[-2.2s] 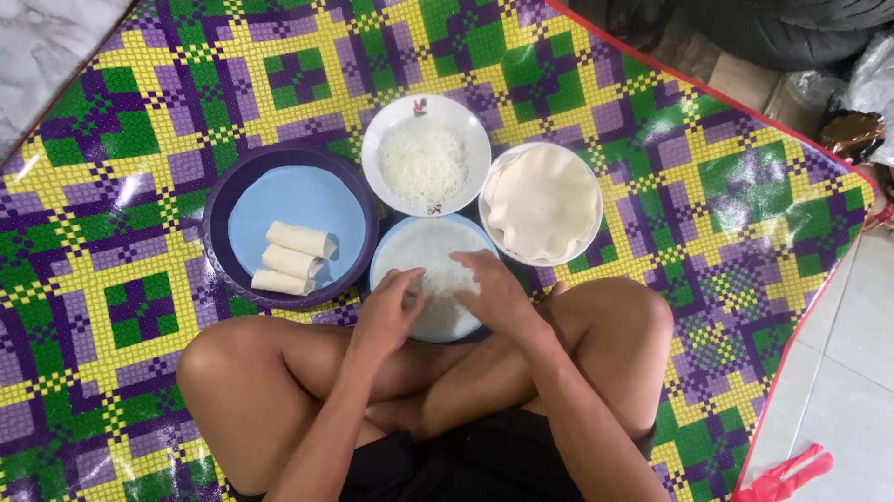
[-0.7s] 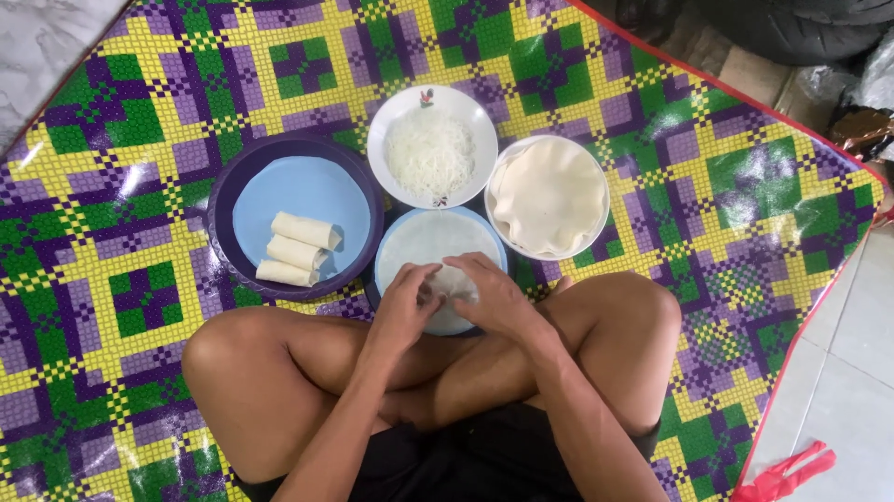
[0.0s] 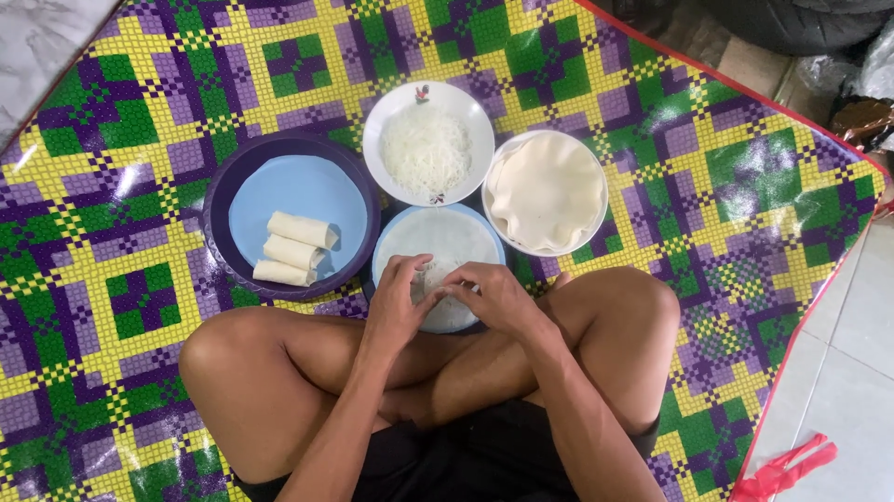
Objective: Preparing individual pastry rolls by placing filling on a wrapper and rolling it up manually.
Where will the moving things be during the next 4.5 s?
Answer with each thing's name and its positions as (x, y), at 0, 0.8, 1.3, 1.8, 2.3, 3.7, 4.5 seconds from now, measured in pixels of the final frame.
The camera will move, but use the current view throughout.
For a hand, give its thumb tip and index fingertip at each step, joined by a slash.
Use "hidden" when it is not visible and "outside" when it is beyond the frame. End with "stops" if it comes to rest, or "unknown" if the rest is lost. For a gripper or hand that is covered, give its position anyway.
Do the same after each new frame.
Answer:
small clump of white shredded filling: (437, 276) (446, 282) (460, 280) (453, 282) (446, 285) stops
left hand: (444, 286)/(432, 258) (440, 291)/(439, 273) (461, 264)/(458, 252) (485, 233)/(483, 238) (436, 304)/(437, 277) (437, 295)/(436, 282) (439, 308)/(425, 271)
right hand: (448, 288)/(443, 287) (448, 289)/(439, 265) (495, 232)/(490, 226) (514, 234)/(501, 220) (455, 291)/(446, 277) (466, 292)/(459, 277) (460, 312)/(445, 260)

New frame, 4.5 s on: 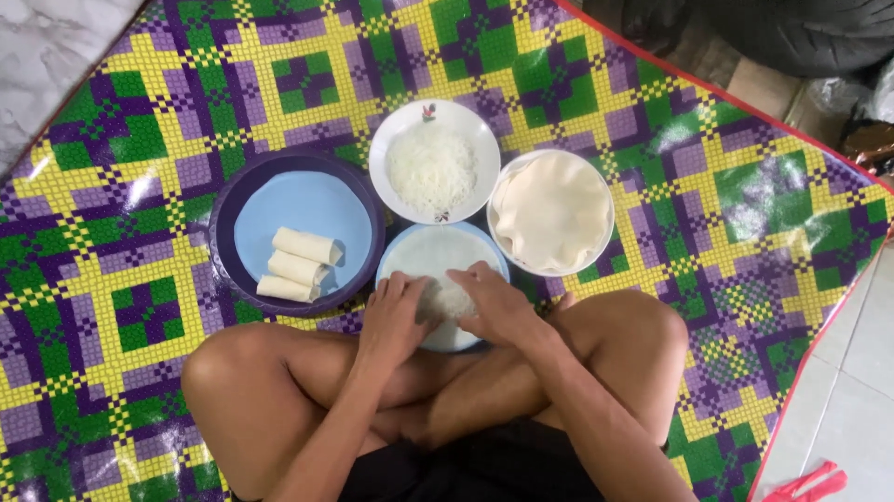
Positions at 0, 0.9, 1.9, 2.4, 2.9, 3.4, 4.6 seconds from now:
left hand: (441, 322)/(429, 285) (444, 313)/(439, 281) (434, 303)/(437, 295) (433, 307)/(435, 290) (436, 306)/(431, 283) (435, 304)/(436, 278) (444, 314)/(440, 294)
right hand: (463, 327)/(449, 273) (464, 311)/(456, 276) (456, 309)/(446, 286) (465, 299)/(458, 290) (472, 307)/(454, 281) (462, 306)/(449, 283) (467, 300)/(459, 293)

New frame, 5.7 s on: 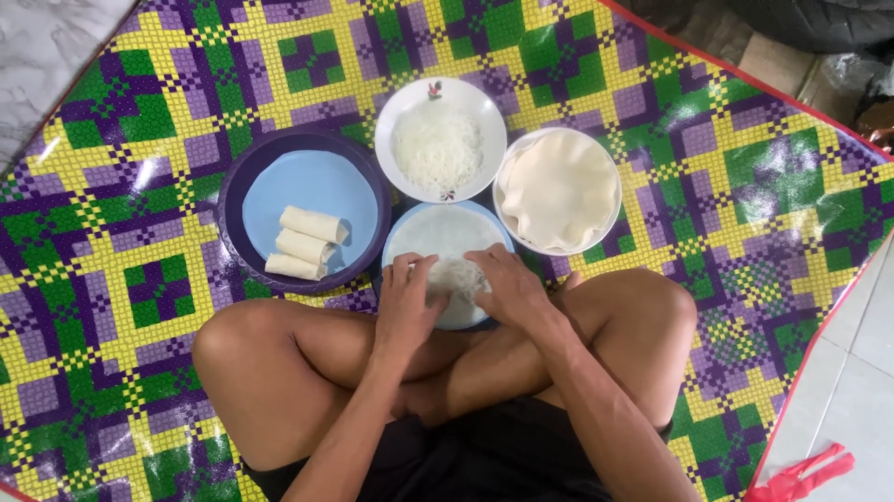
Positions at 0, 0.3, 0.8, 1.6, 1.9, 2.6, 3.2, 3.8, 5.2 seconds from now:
left hand: (446, 295)/(435, 262) (445, 289)/(446, 276) (447, 287)/(446, 270) (449, 296)/(444, 280) (456, 299)/(443, 262) (445, 287)/(434, 261) (439, 278)/(428, 258) (436, 288)/(448, 262) (445, 291)/(446, 272)
right hand: (481, 297)/(466, 258) (468, 281)/(468, 275) (472, 290)/(462, 259) (473, 291)/(465, 270) (468, 300)/(459, 263) (476, 290)/(465, 260) (474, 289)/(461, 253) (465, 295)/(454, 269) (468, 283)/(460, 267)

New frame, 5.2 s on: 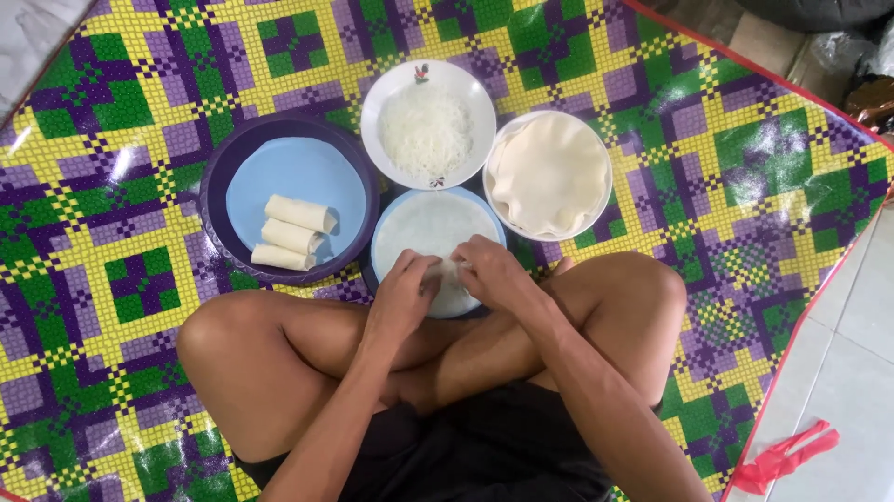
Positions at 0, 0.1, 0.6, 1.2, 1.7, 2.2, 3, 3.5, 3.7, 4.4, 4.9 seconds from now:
left hand: (439, 281)/(440, 261) (440, 286)/(427, 254) (442, 288)/(433, 263) (436, 284)/(430, 262) (439, 286)/(430, 261) (441, 288)/(433, 269) (438, 281)/(437, 266) (422, 270)/(424, 254) (441, 282)/(438, 252) (428, 287)/(425, 257) (434, 285)/(434, 271)
right hand: (462, 272)/(454, 256) (467, 280)/(454, 243) (468, 282)/(460, 254) (463, 283)/(451, 248) (464, 285)/(456, 250) (463, 289)/(455, 253) (444, 287)/(439, 245) (471, 269)/(453, 240) (465, 279)/(456, 247) (471, 283)/(454, 252) (468, 284)/(463, 259)

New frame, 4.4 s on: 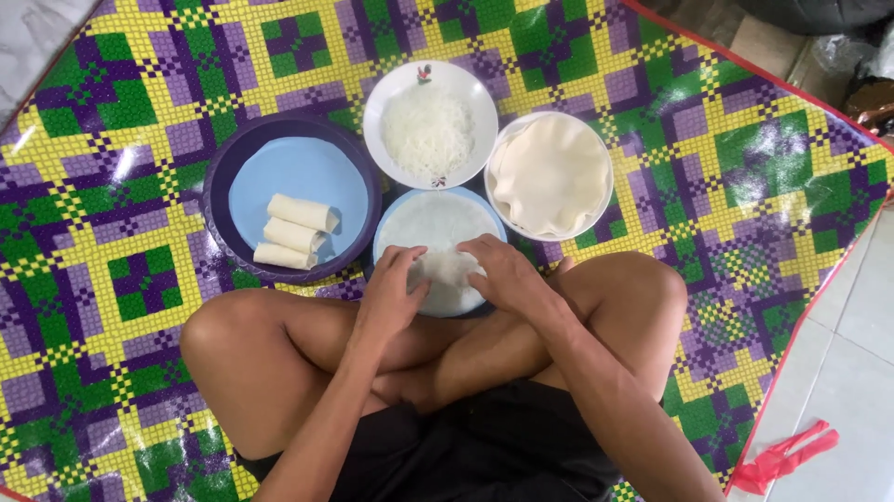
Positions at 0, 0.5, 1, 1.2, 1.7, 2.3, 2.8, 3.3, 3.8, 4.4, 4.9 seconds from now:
left hand: (430, 282)/(427, 252) (435, 280)/(436, 266) (444, 282)/(439, 255) (439, 274)/(438, 259) (432, 279)/(437, 262) (431, 287)/(442, 265) (438, 263)/(435, 250) (443, 283)/(438, 258) (438, 289)/(431, 254) (443, 287)/(440, 266) (438, 288)/(431, 252)

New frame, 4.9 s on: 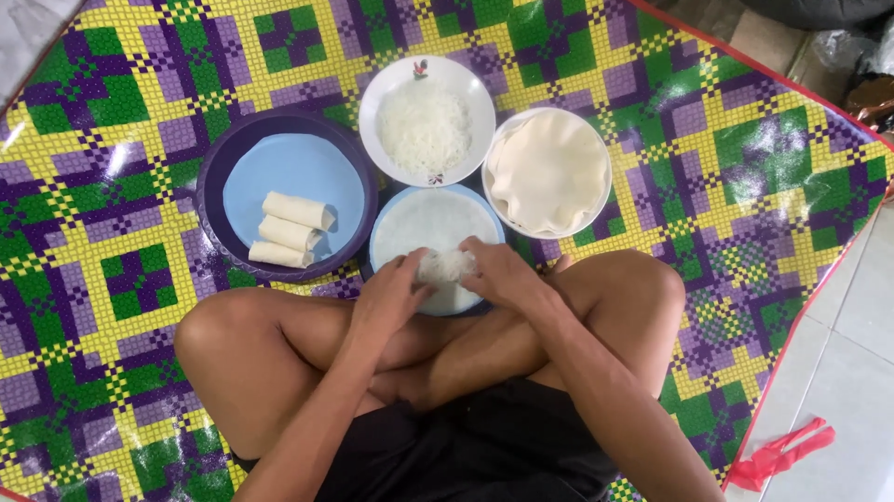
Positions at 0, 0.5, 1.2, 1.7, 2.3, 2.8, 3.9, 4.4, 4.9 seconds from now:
left hand: (432, 289)/(426, 253) (416, 274)/(407, 237) (407, 194)/(413, 179) (410, 207)/(415, 194) (437, 276)/(441, 264) (423, 272)/(426, 249) (428, 274)/(430, 244) (430, 278)/(428, 258) (437, 281)/(428, 253)
right hand: (465, 280)/(460, 250) (482, 251)/(473, 227) (438, 189)/(434, 188) (464, 177)/(457, 180) (453, 279)/(438, 250) (455, 268)/(441, 250) (465, 264)/(461, 239) (476, 252)/(465, 230) (463, 275)/(453, 253)

